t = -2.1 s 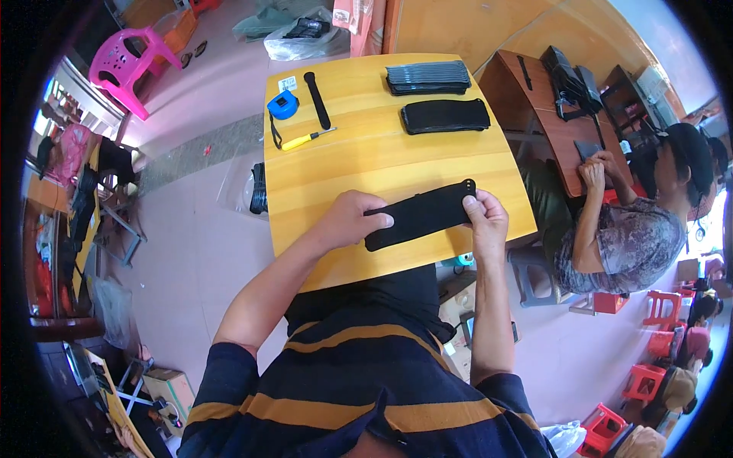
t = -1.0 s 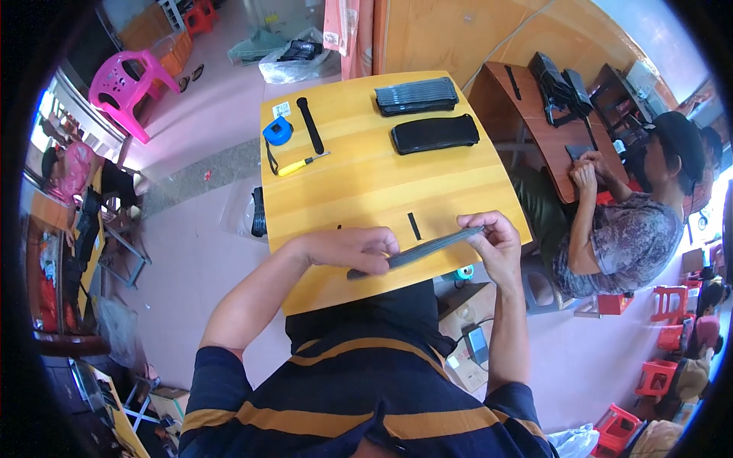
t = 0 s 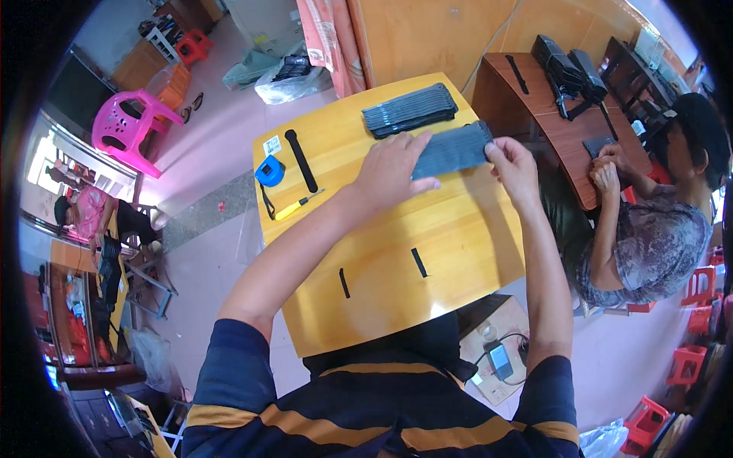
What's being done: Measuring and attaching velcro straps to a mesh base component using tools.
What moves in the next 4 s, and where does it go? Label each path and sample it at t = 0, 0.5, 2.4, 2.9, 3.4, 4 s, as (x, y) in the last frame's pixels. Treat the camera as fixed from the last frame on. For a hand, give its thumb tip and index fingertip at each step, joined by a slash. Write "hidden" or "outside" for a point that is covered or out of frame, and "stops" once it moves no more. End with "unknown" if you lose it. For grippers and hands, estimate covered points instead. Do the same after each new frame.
narrow bundle of black velcro straps with logo: (301, 161) (301, 161) (299, 161) (313, 159) (364, 319) (370, 319)
left hand: (436, 186)/(427, 133) (437, 172)/(426, 130) (306, 186)/(316, 176) (320, 155)/(317, 131) (355, 297)/(355, 283) (358, 311)/(355, 304)
right hand: (487, 146)/(488, 152) (478, 142)/(482, 145) (460, 146)/(465, 125) (404, 206)/(404, 173) (393, 308)/(387, 294) (389, 308)/(387, 300)

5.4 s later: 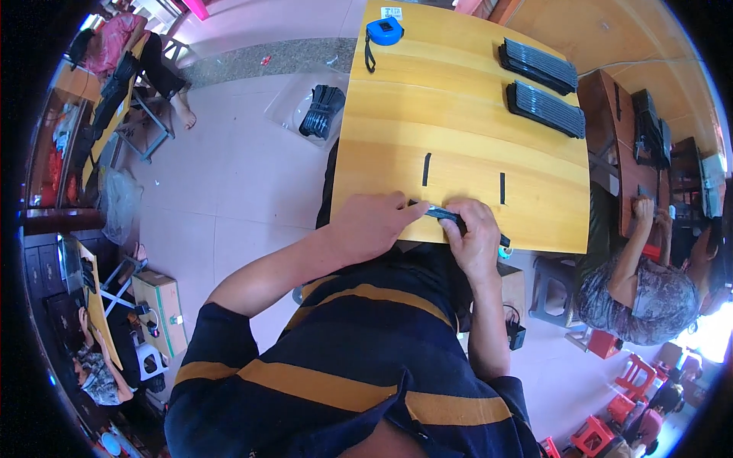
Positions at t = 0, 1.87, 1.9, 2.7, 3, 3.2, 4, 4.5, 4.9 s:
narrow bundle of black velcro straps with logo: (455, 219) (452, 218) (452, 218) (453, 216) (453, 216) (453, 215) (494, 212) (502, 219) (506, 217)
left hand: (403, 220)/(423, 205) (391, 209)/(405, 201) (391, 209)/(405, 201) (395, 199)/(409, 196) (391, 203)/(410, 204) (389, 202)/(410, 201) (420, 225)/(442, 214) (425, 230)/(446, 217) (432, 226)/(453, 225)
right hand: (447, 220)/(453, 211) (446, 218)/(451, 211) (446, 218)/(451, 211) (447, 216)/(451, 211) (446, 218)/(450, 212) (446, 217)/(451, 210) (452, 218)/(440, 220) (456, 228)/(449, 225) (459, 233)/(450, 224)

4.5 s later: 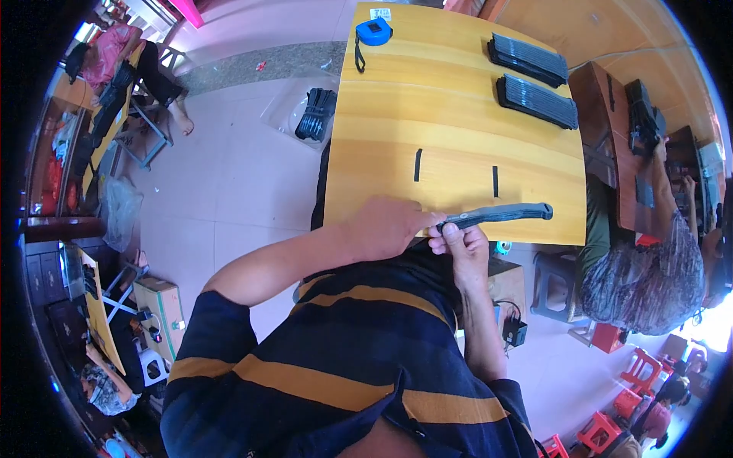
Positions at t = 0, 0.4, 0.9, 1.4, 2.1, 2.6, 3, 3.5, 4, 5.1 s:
narrow bundle of black velcro straps with logo: (496, 213) (500, 211) (504, 211) (465, 213) (460, 220) (485, 218) (487, 212) (497, 232) (489, 234) (471, 219)
yellow-handled screwdriver: hidden hidden hidden hidden hidden (395, 77) (409, 130) (427, 211) (428, 238) hidden
single black velcro strap: hidden hidden hidden (457, 192) outside (453, 71) (412, 86) stops
left hand: (419, 226)/(440, 212) (425, 221)/(447, 220) (425, 222)/(461, 212) (420, 168)/(460, 158) (307, 6)/outside (399, 76)/(412, 66) (354, 100)/(359, 93) (422, 217)/(443, 203) (426, 243)/(449, 234) (417, 219)/(425, 205)
right hand: (450, 223)/(443, 221) (453, 228)/(444, 220) (463, 222)/(451, 218) (421, 257)/(415, 253) (435, 282)/(428, 279) (441, 251)/(432, 240) (441, 242)/(434, 232) (459, 243)/(453, 229) (458, 242)/(449, 240) (461, 233)/(467, 230)

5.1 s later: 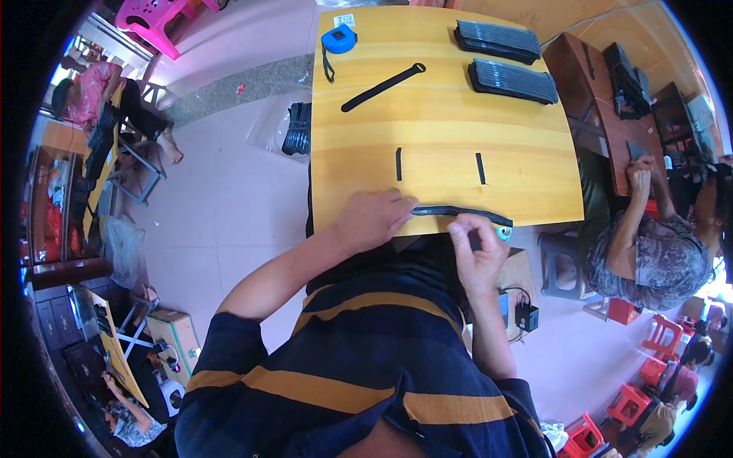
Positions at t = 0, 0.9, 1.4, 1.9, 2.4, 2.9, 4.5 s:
narrow bundle of black velcro straps with logo: (460, 211) (446, 216) (446, 217) (446, 217) (444, 215) (441, 215) (495, 197)
left hand: (406, 218)/(413, 204) (410, 223)/(409, 217) (410, 222)/(410, 216) (406, 220)/(403, 216) (393, 219)/(396, 215) (392, 220)/(393, 217) (413, 225)/(443, 213)
right hand: (451, 226)/(457, 222) (446, 220)/(451, 213) (445, 219)/(451, 213) (445, 219)/(451, 215) (448, 219)/(454, 216) (448, 218)/(454, 214) (442, 222)/(437, 223)

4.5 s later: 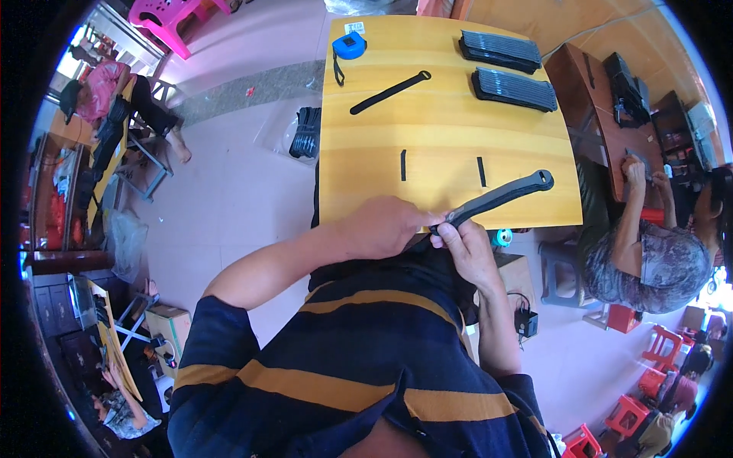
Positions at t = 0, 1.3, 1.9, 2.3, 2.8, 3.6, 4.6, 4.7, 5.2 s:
narrow bundle of black velcro straps with logo: (495, 198) (498, 208) (486, 195) (494, 192) (471, 199) (473, 262) (501, 206) (501, 205) (493, 202)
yellow-handled screwdriver: hidden hidden (429, 230) (436, 241) (412, 251) (194, 131) (425, 100) (418, 104) (363, 131)
single black velcro strap: hidden hidden hidden hidden hidden (235, 120) (454, 99) (448, 104) (405, 114)
left hand: (415, 223)/(444, 212) (435, 229)/(424, 227) (438, 243)/(429, 252) (443, 257)/(427, 244) (426, 266)/(413, 267) (214, 138)/(198, 132) (449, 115)/(425, 122) (439, 119)/(417, 125) (376, 140)/(362, 147)
right hand: (443, 221)/(438, 223) (438, 230)/(435, 231) (452, 240)/(422, 255) (453, 239)/(424, 239) (438, 269)/(430, 282) (489, 308)/(494, 317) (474, 241)/(464, 240) (473, 241)/(463, 239) (467, 236)/(457, 235)

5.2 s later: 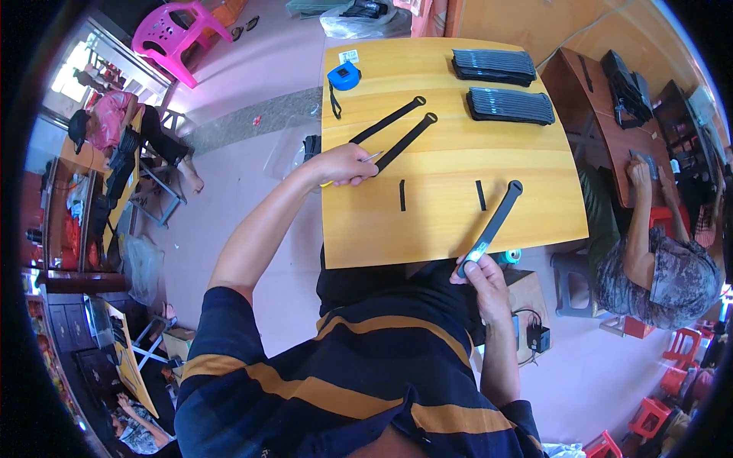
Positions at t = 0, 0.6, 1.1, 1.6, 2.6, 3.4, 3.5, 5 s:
narrow bundle of black velcro straps with logo: (494, 227) (488, 229) (483, 252) (451, 243) (442, 245) (440, 246) (440, 246) (431, 245)
yellow-handled screwdriver: (362, 163) (363, 149) (430, 277) (416, 256) hidden hidden hidden hidden
left hand: (376, 171)/(362, 179) (377, 167)/(361, 164) (433, 281)/(434, 261) (414, 258)/(414, 245) (409, 262)/(408, 251) (407, 256)/(413, 247) (407, 255)/(413, 246) (387, 250)/(399, 237)
right hand: (468, 262)/(459, 261) (453, 261)/(446, 259) (448, 261)/(442, 261) (456, 245)/(464, 239) (441, 247)/(446, 240) (441, 247)/(444, 243) (441, 247)/(444, 243) (417, 244)/(419, 236)

